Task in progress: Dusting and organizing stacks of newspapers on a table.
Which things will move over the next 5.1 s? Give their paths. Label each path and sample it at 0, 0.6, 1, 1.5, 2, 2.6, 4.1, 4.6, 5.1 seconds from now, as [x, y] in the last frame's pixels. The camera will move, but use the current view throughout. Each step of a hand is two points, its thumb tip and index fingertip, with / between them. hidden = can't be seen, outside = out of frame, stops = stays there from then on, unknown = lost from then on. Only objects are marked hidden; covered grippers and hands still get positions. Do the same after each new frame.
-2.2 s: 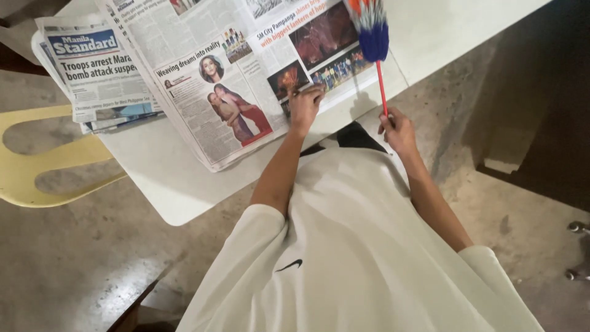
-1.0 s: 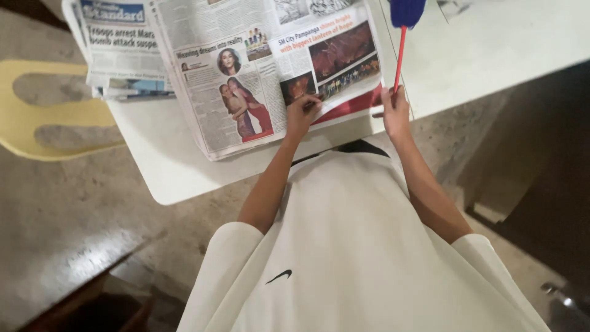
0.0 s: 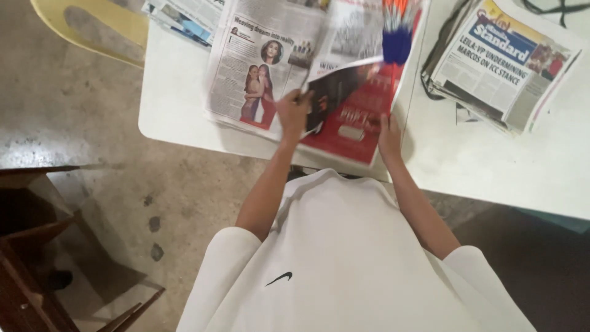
multicolored duster with red handle: [396, 39] [432, 55] [420, 73] [395, 82] [314, 63] [330, 57] [258, 64] [365, 57] [340, 130]
newspaper with 'Intel failure' headline and holiday ads: [312, 69] [320, 65] [346, 65] [346, 75] [318, 69] stops
left hand: [312, 93]/[307, 98] [297, 82]/[291, 95] [259, 86]/[259, 87] [247, 128]/[239, 127] [339, 133]/[339, 130] [292, 100]/[289, 98] [286, 121]/[285, 118] [294, 131]/[293, 119] [277, 127]/[278, 126]
right hand: [382, 112]/[387, 112] [369, 124]/[392, 121] [370, 143]/[376, 145] [382, 149]/[380, 150] [326, 150]/[326, 142] [370, 168]/[379, 150] [333, 137]/[328, 133] [381, 125]/[396, 120] [378, 192]/[377, 187]

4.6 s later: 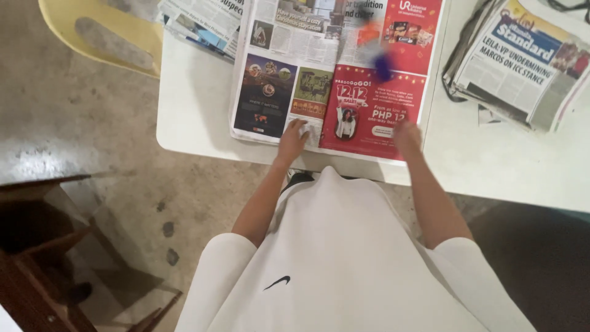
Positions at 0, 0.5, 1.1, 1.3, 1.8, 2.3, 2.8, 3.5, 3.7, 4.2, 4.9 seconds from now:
multicolored duster with red handle: [376, 55] [353, 130] [411, 69] [434, 75] [432, 76] [445, 54] [446, 42] [319, 87] [299, 132] [308, 107] [426, 97]
newspaper with 'Intel failure' headline and holiday ads: [336, 69] [336, 69] [336, 69] [336, 69] [336, 69] [347, 74] [334, 77] [294, 89] [298, 90] [312, 83] [366, 51]
left hand: [308, 134]/[307, 122] [291, 130]/[292, 129] [345, 143]/[346, 140] [359, 152]/[363, 138] [369, 151]/[375, 142] [374, 144]/[382, 134] [333, 122]/[342, 120] [234, 129]/[223, 133] [233, 129]/[231, 129] [238, 115]/[217, 107] [320, 40]/[296, 19]
right hand: [395, 122]/[410, 118] [394, 191]/[394, 186] [404, 145]/[404, 149] [415, 146]/[416, 146] [422, 144]/[422, 145] [405, 126]/[422, 129] [432, 111]/[418, 125] [363, 150]/[361, 150] [373, 154]/[367, 153] [367, 146]/[367, 147] [413, 164]/[403, 167]

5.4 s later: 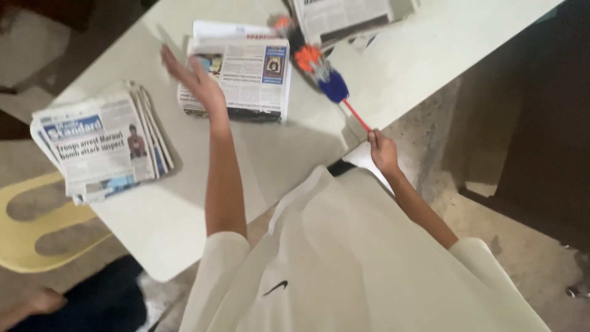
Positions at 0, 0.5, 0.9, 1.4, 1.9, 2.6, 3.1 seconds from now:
multicolored duster with red handle: [323, 76] [313, 86] [315, 86] [304, 88] [311, 89] stops
newspaper with 'Intel failure' headline and holiday ads: [236, 74] [234, 87] [237, 73] [209, 86] [258, 146] [241, 154] [162, 176]
left hand: [193, 58]/[167, 47] [222, 109]/[205, 127] [226, 96]/[215, 112] [192, 135]/[188, 106] [264, 166]/[268, 162] [193, 227]/[198, 213] [104, 227]/[98, 219]
right hand: [370, 132]/[369, 140] [364, 133]/[363, 139] [364, 136]/[363, 140] [365, 128]/[366, 135] [323, 118]/[320, 115] [239, 166]/[227, 142] [155, 182]/[134, 173]

